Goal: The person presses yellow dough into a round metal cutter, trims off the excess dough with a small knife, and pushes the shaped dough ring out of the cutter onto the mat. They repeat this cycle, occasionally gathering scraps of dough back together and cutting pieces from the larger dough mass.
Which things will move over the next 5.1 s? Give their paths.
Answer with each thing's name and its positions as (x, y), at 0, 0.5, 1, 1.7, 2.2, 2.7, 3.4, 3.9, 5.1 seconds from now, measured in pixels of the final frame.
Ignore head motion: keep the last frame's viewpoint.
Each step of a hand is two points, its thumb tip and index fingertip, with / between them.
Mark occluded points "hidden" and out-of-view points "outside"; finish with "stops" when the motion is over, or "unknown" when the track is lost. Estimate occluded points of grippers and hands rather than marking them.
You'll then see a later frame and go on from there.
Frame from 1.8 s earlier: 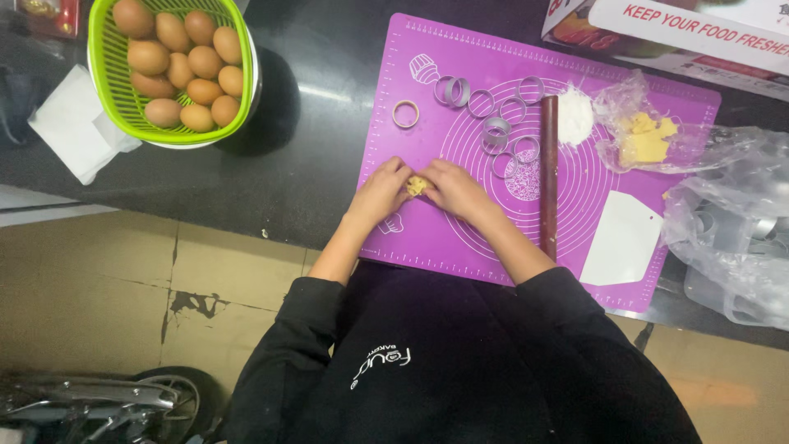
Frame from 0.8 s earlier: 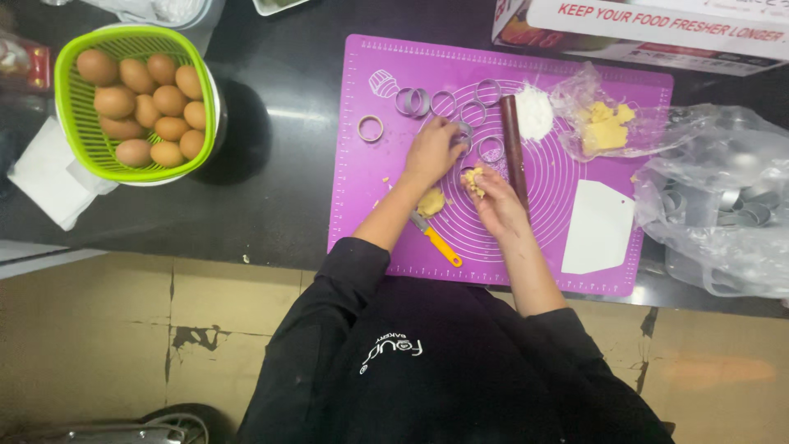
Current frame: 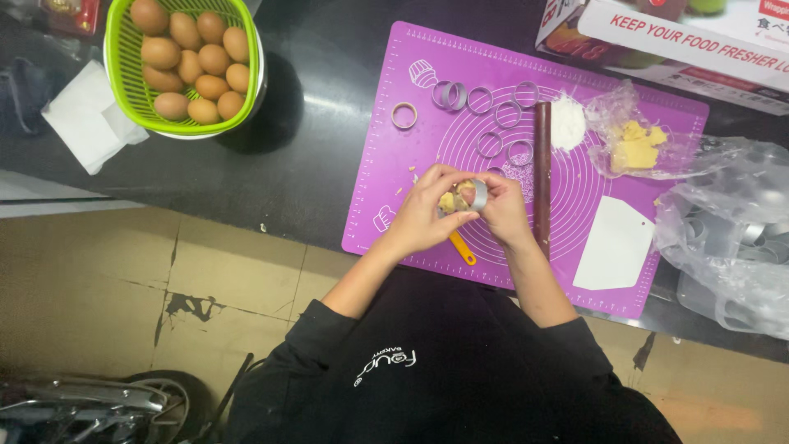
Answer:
round metal ring cutter: (471, 195) (458, 214) (456, 216) (452, 213) (442, 203) (439, 200) (472, 217) (480, 222) (473, 226)
small piece of yellow dough: (462, 197) (449, 213) (444, 221) (438, 216) (449, 208) (441, 207) (456, 224) (463, 228) (460, 232)
left hand: (473, 218)/(472, 176) (454, 242)/(453, 200) (454, 247)/(449, 205) (451, 241)/(445, 201) (441, 230)/(436, 184) (438, 222)/(435, 183) (467, 245)/(468, 202) (479, 251)/(476, 209) (475, 256)/(468, 216)
right hand: (463, 191)/(462, 183) (443, 215)/(437, 207) (442, 212)/(439, 207) (454, 203)/(448, 198) (456, 195)/(454, 192) (460, 205)/(459, 191) (457, 211)/(453, 206) (466, 219)/(460, 207) (462, 221)/(459, 218)

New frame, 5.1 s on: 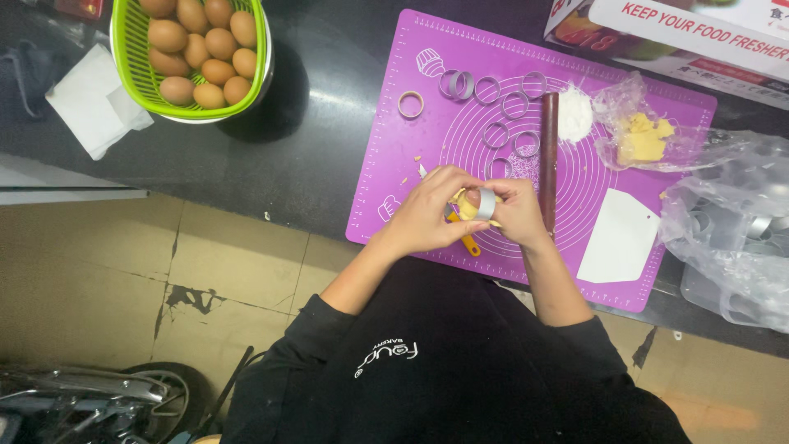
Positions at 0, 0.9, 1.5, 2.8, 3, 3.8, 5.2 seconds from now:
round metal ring cutter: (482, 203) (490, 213) (496, 226) (483, 177) (497, 186) (501, 192) (468, 171)
small piece of yellow dough: (469, 206) (475, 217) (482, 228) (468, 181) (481, 188) (482, 196) (475, 172)
left hand: (486, 229)/(479, 186) (483, 237)/(497, 192) (479, 234)/(503, 212) (486, 196)/(476, 162) (499, 213)/(489, 164) (502, 216)/(494, 171) (479, 196)/(481, 151)
right hand: (470, 197)/(467, 194) (474, 205)/(468, 199) (475, 222)/(477, 219) (490, 178)/(492, 163) (485, 183)/(484, 171) (484, 189)/(481, 177) (498, 172)/(493, 161)

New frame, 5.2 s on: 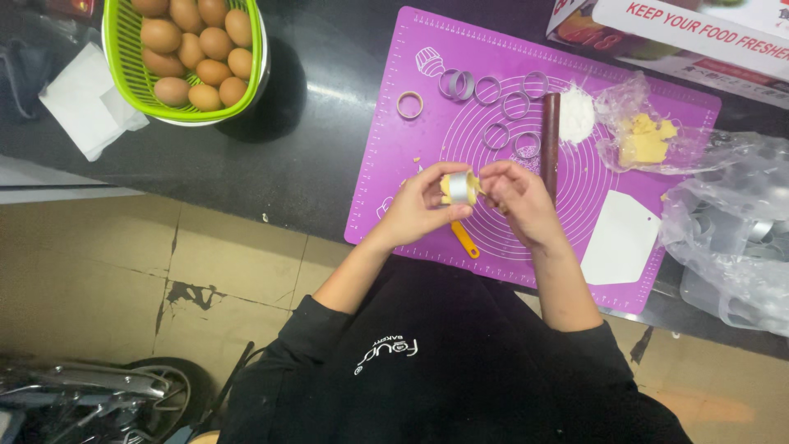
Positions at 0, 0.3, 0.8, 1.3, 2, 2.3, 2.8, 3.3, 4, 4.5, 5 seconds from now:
round metal ring cutter: (459, 187) (455, 178) (455, 188) (448, 182) (484, 203) (493, 203) (492, 207) (467, 180) (446, 180) (447, 183) (487, 202)
small piece of yellow dough: (466, 189) (446, 177) (465, 184) (462, 187) (469, 204) (480, 204) (481, 210) (469, 186) (460, 183) (462, 185) (474, 202)
left hand: (470, 213)/(472, 168) (461, 199)/(449, 157) (460, 206)/(453, 165) (448, 192)/(456, 158) (488, 221)/(470, 185) (494, 234)/(487, 180) (494, 234)/(488, 186) (473, 206)/(466, 160) (456, 202)/(443, 161) (456, 207)/(447, 162) (490, 229)/(485, 182)
right hand: (490, 186)/(484, 175) (499, 183)/(501, 162) (470, 188)/(462, 178) (489, 178)/(486, 167) (478, 195)/(476, 183) (480, 190)/(475, 183) (475, 198)/(469, 192) (491, 187)/(478, 175) (486, 188)/(485, 179) (481, 186)/(479, 174) (479, 198)/(476, 181)

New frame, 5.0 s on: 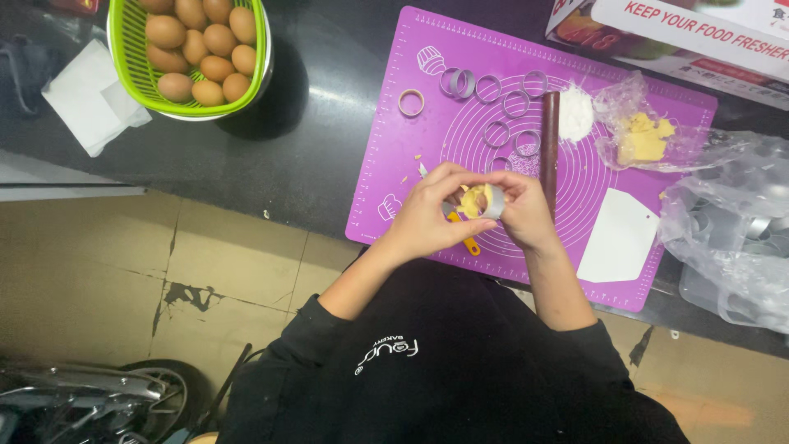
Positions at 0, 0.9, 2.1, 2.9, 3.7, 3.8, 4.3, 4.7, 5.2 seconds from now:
round metal ring cutter: (488, 201) (495, 204) (488, 190) (498, 205) (494, 206) (492, 202) (493, 205) (484, 201) (446, 184)
small piece of yellow dough: (475, 201) (479, 208) (474, 192) (484, 208) (479, 209) (479, 205) (477, 208) (470, 206) (457, 187)
left hand: (490, 226)/(486, 180) (499, 232)/(481, 184) (494, 212)/(479, 175) (496, 226)/(491, 183) (491, 228)/(490, 186) (494, 225)/(487, 185) (495, 229)/(487, 186) (486, 225)/(482, 184) (448, 206)/(453, 166)
right hand: (480, 198)/(477, 181) (480, 193)/(474, 193) (486, 188)/(499, 178) (480, 198)/(477, 185) (474, 203)/(470, 192) (475, 201)/(472, 191) (478, 197)/(474, 192) (476, 197)/(471, 188) (478, 187)/(475, 176)

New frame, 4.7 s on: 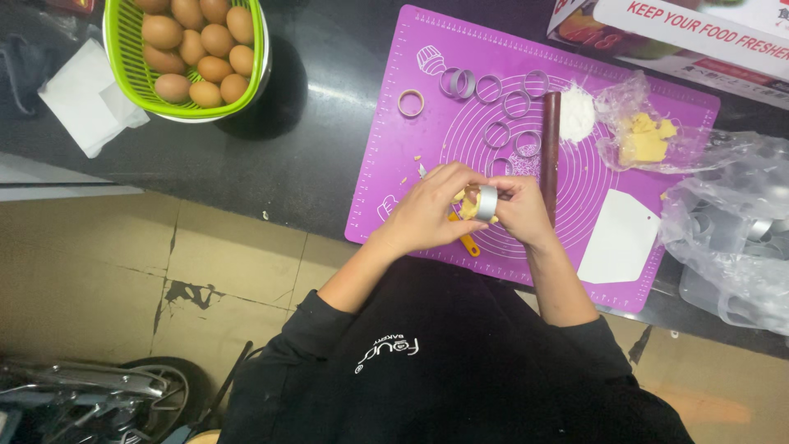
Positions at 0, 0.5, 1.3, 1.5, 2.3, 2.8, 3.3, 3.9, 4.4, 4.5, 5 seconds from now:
round metal ring cutter: (485, 202) (445, 185) (399, 161) (398, 157) (396, 154) (404, 160) (405, 177) (400, 154) (401, 148) (401, 150) (400, 155)
small knife with orange handle: (465, 238) (465, 238) (449, 209) (447, 210) (450, 193) (452, 195) (461, 192) (462, 190) (458, 194) stops
small piece of yellow dough: (470, 207) (456, 187) (411, 160) (409, 157) (408, 155) (409, 157) (411, 180) (409, 157) stops
left hand: (486, 227)/(483, 185) (447, 207)/(453, 166) (409, 180)/(396, 144) (402, 165)/(397, 139) (403, 171)/(393, 139) (391, 156)/(401, 140) (393, 155)/(409, 167) (396, 159)/(407, 143) (406, 165)/(402, 131) (404, 169)/(402, 133) (399, 158)/(404, 137)
right hand: (476, 197)/(471, 188) (478, 188)/(476, 177) (449, 228)/(457, 209) (447, 224)/(453, 209) (455, 209)/(450, 189) (459, 208)/(453, 188) (471, 209)/(463, 187) (470, 202)/(460, 191) (464, 208)/(458, 191) stops

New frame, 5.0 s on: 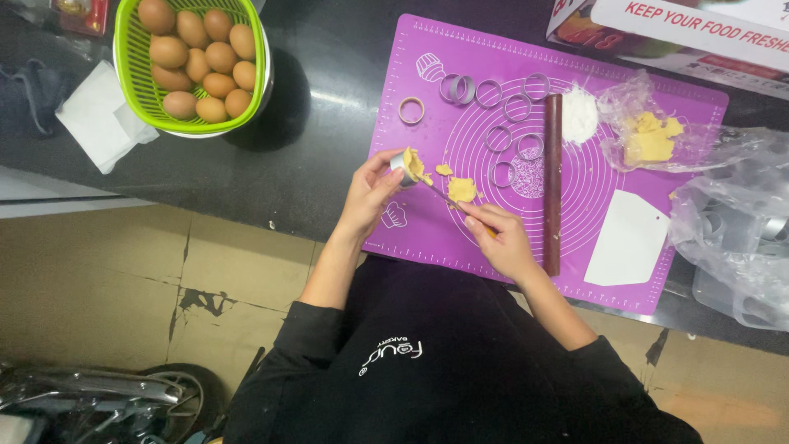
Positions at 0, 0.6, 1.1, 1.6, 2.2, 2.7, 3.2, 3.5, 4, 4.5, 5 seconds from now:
round metal ring cutter: (403, 168) (401, 164) (408, 167) (408, 173) (410, 172) (409, 184) (451, 193) (451, 199) (458, 201) (451, 207) (449, 209)
small knife with orange handle: (457, 206) (462, 202) (458, 205) (462, 204) (465, 206) (464, 206) (419, 197) stops
small piece of yellow dough: (413, 165) (414, 164) (418, 166) (418, 173) (416, 170) (410, 185) (453, 195) (453, 202) (461, 203) (455, 210) (454, 211)
left hand: (403, 172)/(407, 150) (405, 177)/(407, 149) (407, 175)/(408, 149) (403, 177)/(412, 156) (396, 169)/(412, 156) (389, 172)/(412, 169) (423, 194)/(451, 189) (425, 200)/(448, 198) (433, 203)/(458, 199) (427, 211)/(456, 208) (429, 217)/(453, 212)
right hand: (467, 220)/(461, 203) (469, 218)/(463, 201) (467, 220)/(462, 203) (470, 218)/(463, 200) (472, 217)/(467, 199) (464, 216)/(464, 197) (434, 212)/(468, 157) (436, 219)/(466, 160) (445, 220)/(478, 160) (442, 224)/(470, 169) (442, 227)/(466, 175)

